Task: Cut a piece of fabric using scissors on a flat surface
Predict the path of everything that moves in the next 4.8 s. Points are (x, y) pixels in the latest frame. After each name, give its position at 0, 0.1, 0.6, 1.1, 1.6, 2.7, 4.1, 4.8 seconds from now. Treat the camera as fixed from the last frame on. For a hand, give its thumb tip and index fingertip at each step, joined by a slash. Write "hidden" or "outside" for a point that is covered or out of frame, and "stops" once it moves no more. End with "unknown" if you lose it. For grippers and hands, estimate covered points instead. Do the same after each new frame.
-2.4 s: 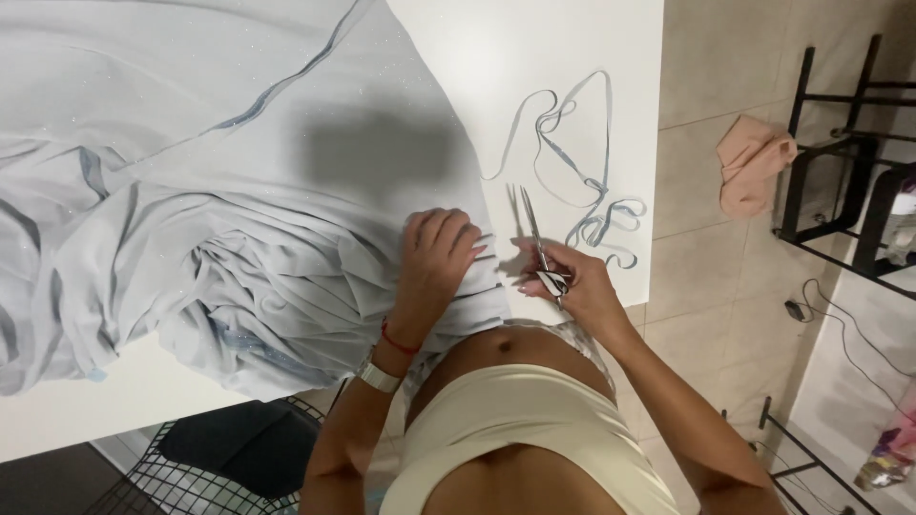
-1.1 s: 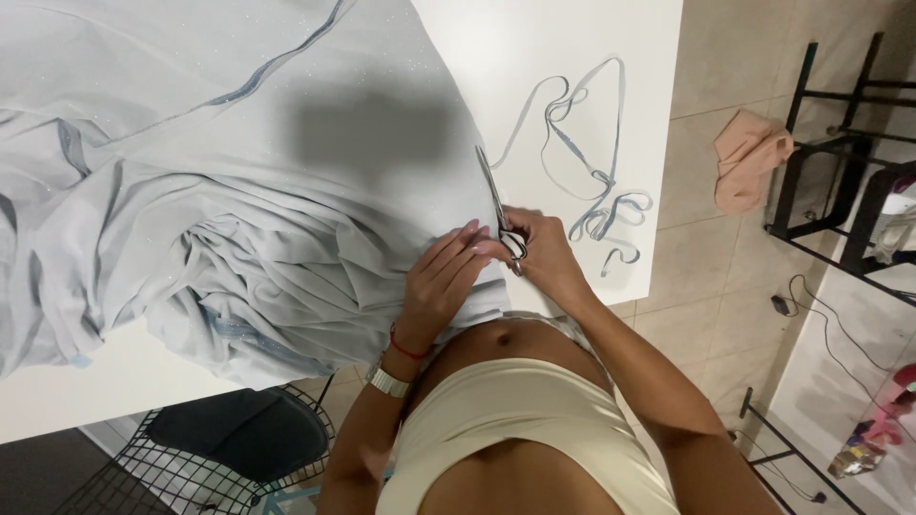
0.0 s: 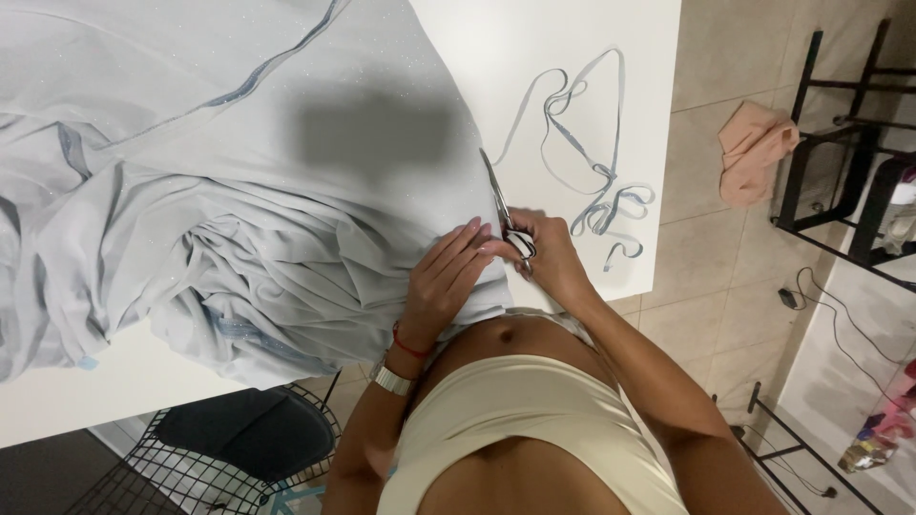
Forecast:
metal scissors: (507, 220) (508, 221) (504, 211) (507, 212) (506, 207) (505, 206) (505, 197) (513, 214)
right hand: (479, 245)/(501, 246) (483, 246)/(501, 248) (475, 243)/(505, 239) (477, 241)/(501, 238) (477, 239)/(505, 237) (472, 238)/(503, 235) (478, 225)/(501, 222) (483, 241)/(503, 237)

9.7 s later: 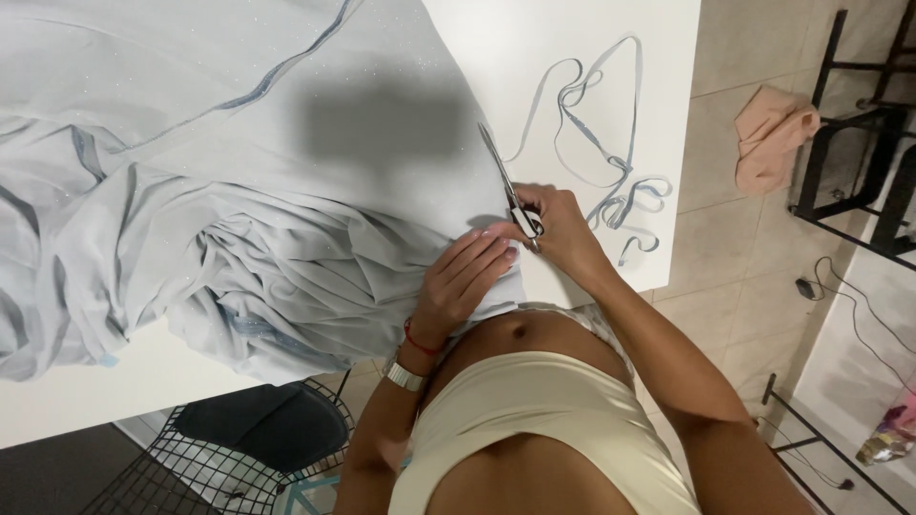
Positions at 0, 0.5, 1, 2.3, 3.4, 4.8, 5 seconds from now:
metal scissors: (512, 197) (515, 199) (516, 197) (510, 188) (515, 192) (507, 177) (505, 175)
right hand: (482, 234)/(516, 230) (484, 234)/(516, 232) (488, 231)/(515, 226) (481, 222)/(514, 219) (485, 226)/(514, 223) (476, 210)/(515, 207) (476, 208)/(514, 207)

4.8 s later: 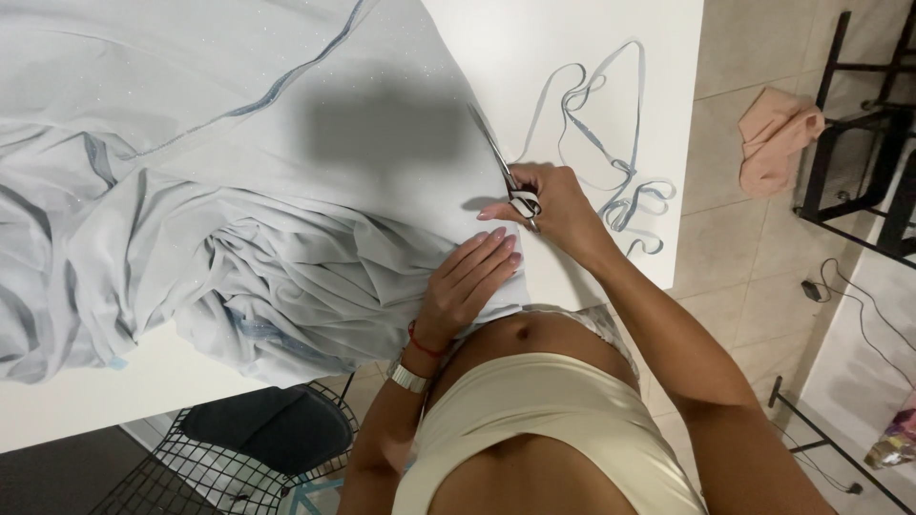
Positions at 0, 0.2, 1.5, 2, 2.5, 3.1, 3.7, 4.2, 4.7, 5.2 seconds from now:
metal scissors: (511, 180) (509, 178) (504, 171) (502, 165) (496, 158) (494, 152) (492, 150) (494, 147) (572, 177) (561, 215)
light blue-gray fabric: (255, 190) (254, 190) (252, 192) (250, 192) (249, 191) (248, 191) (244, 191) (243, 191) (214, 168) (224, 160)
left hand: (519, 264)/(522, 257) (519, 264)/(522, 257) (519, 269)/(523, 260) (519, 267)/(522, 261) (516, 270)/(520, 263) (516, 272)/(520, 265) (515, 274)/(520, 265) (515, 273)/(520, 265) (511, 256)/(513, 233) (473, 203)/(483, 184)
right hand: (481, 213)/(519, 209) (480, 211)/(518, 210) (473, 208)/(514, 204) (470, 197)/(513, 200) (463, 194)/(509, 193) (456, 190)/(503, 190) (454, 188)/(504, 188) (456, 180)/(502, 186) (544, 207)/(565, 202) (539, 253)/(555, 223)

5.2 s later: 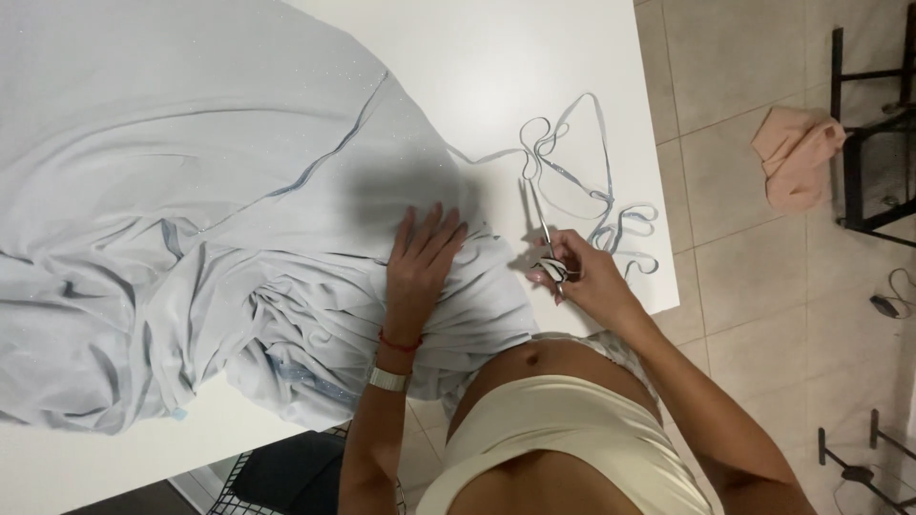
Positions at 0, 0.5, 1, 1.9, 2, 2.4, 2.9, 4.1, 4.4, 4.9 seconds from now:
metal scissors: (547, 243) (509, 260) (479, 227) (475, 226) (476, 227) (475, 225) (469, 217) stops
left hand: (463, 240)/(469, 223) (472, 280)/(477, 271) (458, 290)/(463, 283) (450, 294)/(455, 284) stops
right hand: (531, 280)/(543, 251) (494, 287)/(501, 277) (461, 253)/(488, 250) (449, 255)/(484, 253) (450, 254)/(485, 253) (451, 252)/(482, 252) (442, 247)/(482, 244) stops

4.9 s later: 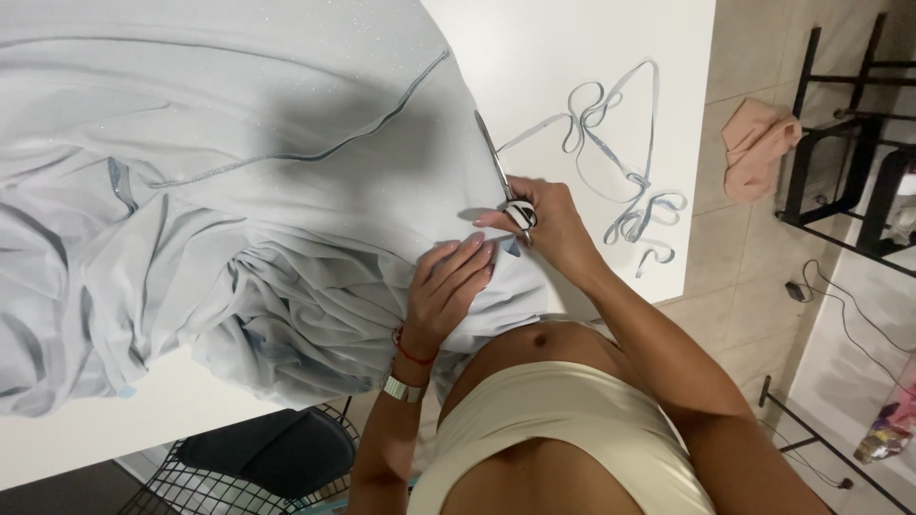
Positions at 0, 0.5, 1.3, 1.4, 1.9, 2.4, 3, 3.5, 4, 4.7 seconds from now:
metal scissors: (510, 190) (502, 178) (500, 172) (499, 169) (501, 170) (493, 155) (499, 160) (492, 155) stops
right hand: (473, 222)/(512, 225) (464, 212)/(505, 213) (466, 207)/(501, 204) (465, 203)/(504, 200) (459, 203)/(498, 205) (458, 191)/(499, 192) (463, 191)/(504, 195) (455, 191)/(495, 188) (452, 194)/(495, 196) (446, 186)/(491, 188)

